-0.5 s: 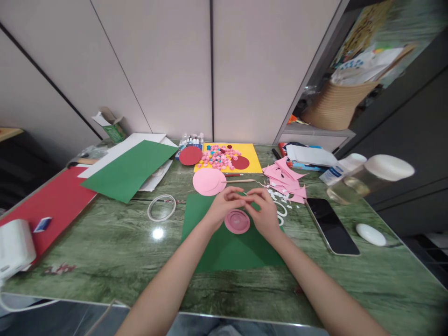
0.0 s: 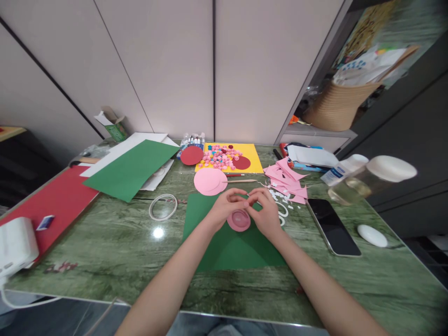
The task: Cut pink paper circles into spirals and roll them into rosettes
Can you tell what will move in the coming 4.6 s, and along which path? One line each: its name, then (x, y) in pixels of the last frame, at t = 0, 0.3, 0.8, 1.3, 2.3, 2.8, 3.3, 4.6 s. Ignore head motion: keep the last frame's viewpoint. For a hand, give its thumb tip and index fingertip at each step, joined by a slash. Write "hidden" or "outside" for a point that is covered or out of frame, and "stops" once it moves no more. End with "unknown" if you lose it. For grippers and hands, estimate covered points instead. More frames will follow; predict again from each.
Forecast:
right hand: (246, 202)/(249, 205) (247, 201)/(245, 199) (247, 201)/(238, 195) (247, 202)/(246, 203) (248, 201)/(242, 198) (245, 202)/(248, 205) (248, 201)/(240, 196) (247, 202)/(240, 198)

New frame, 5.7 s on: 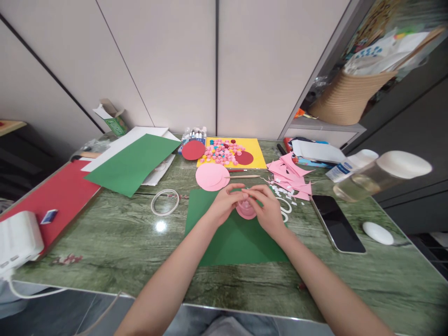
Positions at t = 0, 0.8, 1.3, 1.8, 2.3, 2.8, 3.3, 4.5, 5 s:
right hand: (250, 197)/(244, 193) (250, 198)/(248, 196) (252, 198)/(245, 193) (250, 198)/(254, 200) (250, 197)/(246, 193) stops

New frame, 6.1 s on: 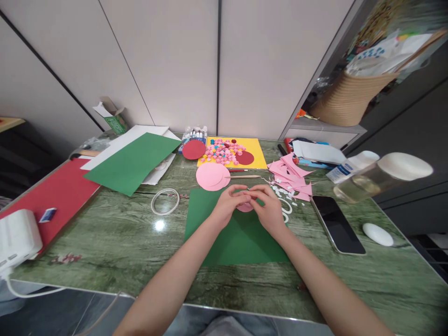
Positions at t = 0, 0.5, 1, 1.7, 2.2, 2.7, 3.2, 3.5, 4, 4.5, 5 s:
left hand: (251, 197)/(247, 189) (253, 200)/(249, 191) (249, 196)/(246, 188) (273, 248)/(283, 249) unknown
right hand: (251, 197)/(245, 194) (250, 198)/(253, 201) (251, 198)/(243, 193) (251, 194)/(252, 195) (247, 197)/(248, 197) (247, 197)/(247, 198) (246, 198)/(249, 201) (250, 198)/(250, 199) (248, 197)/(243, 193) (249, 197)/(247, 196) (249, 197)/(246, 195)

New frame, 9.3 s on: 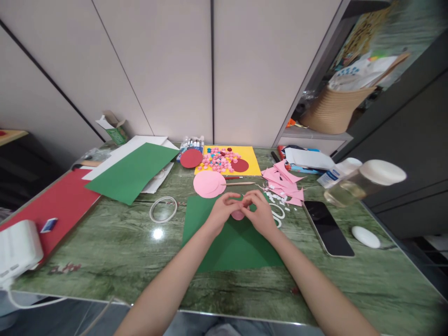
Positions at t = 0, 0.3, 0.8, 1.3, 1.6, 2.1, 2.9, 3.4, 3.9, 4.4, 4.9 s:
pink paper spiral: (238, 213) (237, 212) (238, 214) (240, 217) (239, 218) (239, 222) (237, 217) (238, 217) (238, 215) stops

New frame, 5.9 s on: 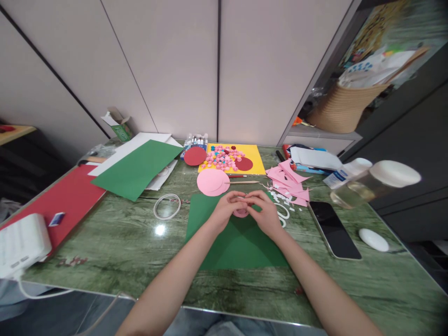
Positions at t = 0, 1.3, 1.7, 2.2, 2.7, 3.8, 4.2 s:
right hand: (247, 205)/(242, 202) (246, 205)/(248, 208) (246, 206)/(243, 203) (247, 204)/(244, 204) (246, 205)/(249, 208) (246, 206)/(248, 206) (245, 206)/(239, 203)

